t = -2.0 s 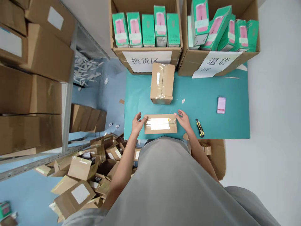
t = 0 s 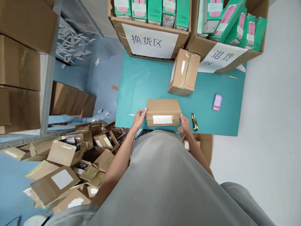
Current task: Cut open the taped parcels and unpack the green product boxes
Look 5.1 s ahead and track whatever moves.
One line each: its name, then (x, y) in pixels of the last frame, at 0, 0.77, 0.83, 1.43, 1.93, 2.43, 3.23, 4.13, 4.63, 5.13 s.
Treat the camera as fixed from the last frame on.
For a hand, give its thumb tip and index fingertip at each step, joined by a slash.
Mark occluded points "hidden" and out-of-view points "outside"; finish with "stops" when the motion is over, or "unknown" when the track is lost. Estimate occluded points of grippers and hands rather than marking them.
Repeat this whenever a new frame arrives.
small cardboard parcel: (163, 112) (162, 111) (162, 112) (162, 106) (159, 110) (159, 109) (158, 108) (159, 110) (151, 109) (166, 111)
yellow and black utility knife: (195, 122) (195, 122) (195, 122) (189, 117) (178, 114) (150, 112) (146, 110) (186, 111) (173, 117) (180, 108)
left hand: (147, 108)/(146, 113) (152, 111)/(148, 108) (152, 110)/(147, 106) (152, 112)/(147, 101) (148, 114)/(145, 103) (146, 114)/(146, 104) (147, 114)/(146, 103) (147, 112)/(145, 103) (134, 109)/(129, 103) (156, 115)/(153, 103)
right hand: (181, 113)/(177, 118) (180, 110)/(176, 111) (181, 110)/(178, 110) (188, 115)/(188, 115) (178, 109)/(178, 110) (156, 114)/(152, 106) (154, 110)/(148, 107) (190, 112)/(184, 110) (168, 112)/(169, 117) (176, 110)/(180, 112)

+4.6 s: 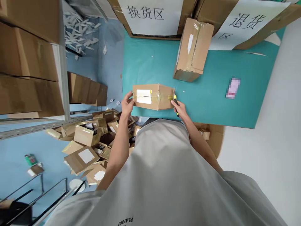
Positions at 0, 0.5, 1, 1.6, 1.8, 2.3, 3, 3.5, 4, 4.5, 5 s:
small cardboard parcel: (153, 97) (168, 98) (166, 98) (166, 98) (166, 97) (168, 99) (170, 97) (173, 94) stops
yellow and black utility knife: (176, 105) (182, 94) (178, 99) (154, 108) (150, 107) (154, 109) (163, 115) (200, 94) (191, 99) (188, 96) (187, 104)
left hand: (135, 96)/(131, 90) (159, 103)/(155, 89) (156, 95)/(157, 91) (155, 95)/(157, 92) (155, 95)/(157, 92) (154, 95)/(157, 92) (155, 92)/(156, 91) (161, 84)/(163, 83) (181, 96)/(185, 95) stops
right hand: (171, 100)/(173, 105) (178, 97)/(184, 100) (177, 102)/(182, 93) (160, 114)/(159, 103) (159, 113)/(157, 102) (162, 119)/(159, 108) (171, 123)/(165, 114) (197, 101)/(199, 95) (189, 105)/(191, 98) (187, 107)/(191, 93) (187, 116)/(191, 104)

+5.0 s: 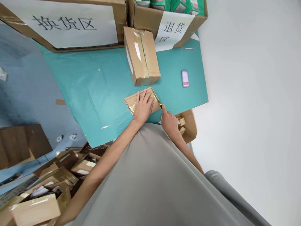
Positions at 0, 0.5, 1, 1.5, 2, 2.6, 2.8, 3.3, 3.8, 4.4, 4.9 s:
small cardboard parcel: (142, 103) (129, 111) (124, 113) (135, 110) (134, 110) (134, 110) (135, 110) (137, 110) (134, 112) (127, 113) (128, 107)
yellow and black utility knife: (162, 107) (163, 98) (146, 103) (156, 102) (129, 114) (125, 114) (126, 113) (160, 102) (161, 106) (155, 108) (150, 106)
left hand: (154, 102)/(156, 100) (130, 116)/(133, 107) (113, 124)/(106, 119) (125, 119)/(117, 111) (121, 119)/(119, 111) (122, 118)/(119, 111) (122, 118)/(119, 111) (122, 117)/(119, 110) (117, 117)/(113, 112) (102, 119)/(99, 115) (114, 118)/(106, 110)
right hand: (165, 116)/(163, 105) (161, 100)/(162, 104) (145, 105)/(149, 108) (155, 106)/(154, 106) (129, 117)/(127, 111) (131, 113)/(126, 112) (131, 112)/(126, 111) (164, 102)/(160, 102) (163, 107)/(159, 105) (153, 108)/(152, 109) (145, 110)/(152, 112)

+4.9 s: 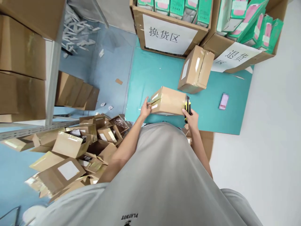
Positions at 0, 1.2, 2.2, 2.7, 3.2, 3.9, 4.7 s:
small cardboard parcel: (168, 102) (172, 105) (174, 107) (175, 105) stops
yellow and black utility knife: (188, 108) (163, 110) (163, 114) (187, 114) (198, 108) (193, 104) (193, 106)
left hand: (152, 105)/(149, 97) (164, 99)/(165, 96) (164, 99)/(164, 97) (165, 96)/(165, 94) (184, 105)/(185, 103) stops
right hand: (183, 109)/(186, 114) (166, 116)/(168, 108) (166, 122)/(165, 114) (183, 120)/(186, 111) (193, 114)/(193, 106) (189, 115)/(190, 104) (188, 116)/(191, 107)

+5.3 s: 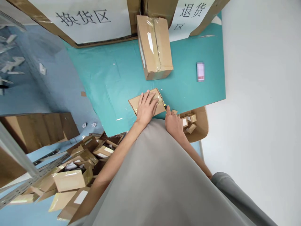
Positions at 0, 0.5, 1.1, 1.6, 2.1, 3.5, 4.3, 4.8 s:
small cardboard parcel: (147, 104) (147, 104) (139, 107) (135, 109) (146, 102) (147, 105) stops
yellow and black utility knife: (166, 108) (170, 110) (178, 92) (178, 96) stops
left hand: (157, 103)/(160, 99) (157, 103)/(158, 97) (127, 111)/(115, 107) (115, 120)/(113, 115) (131, 112)/(131, 105) (138, 119)/(141, 117) (136, 118)/(135, 111) (138, 115)/(138, 103)
right hand: (168, 115)/(168, 106) (171, 116)/(170, 107) (177, 97)/(179, 90) unknown

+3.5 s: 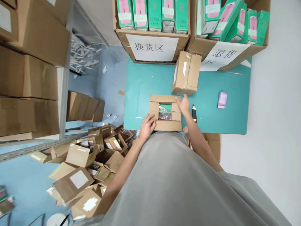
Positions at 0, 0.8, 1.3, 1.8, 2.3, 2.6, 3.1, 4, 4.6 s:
clear plastic air cushion: (165, 116) (165, 116) (163, 114) (165, 115) (164, 113) (154, 83) (148, 83) (154, 89) (154, 89)
left hand: (154, 122)/(157, 121) (153, 119)/(154, 114) (155, 119)/(159, 109) (158, 113)/(162, 108) (158, 111)/(163, 109) (151, 89)/(156, 83) (152, 93)/(153, 84) (159, 115)/(162, 109) (160, 113)/(158, 101)
right hand: (176, 96)/(181, 96) (181, 116)/(180, 111) (174, 116)/(172, 111) (185, 118)/(183, 115) (171, 115)/(170, 107) (165, 87)/(161, 81) (163, 90)/(161, 82) (172, 110)/(170, 107) (177, 104)/(176, 92)

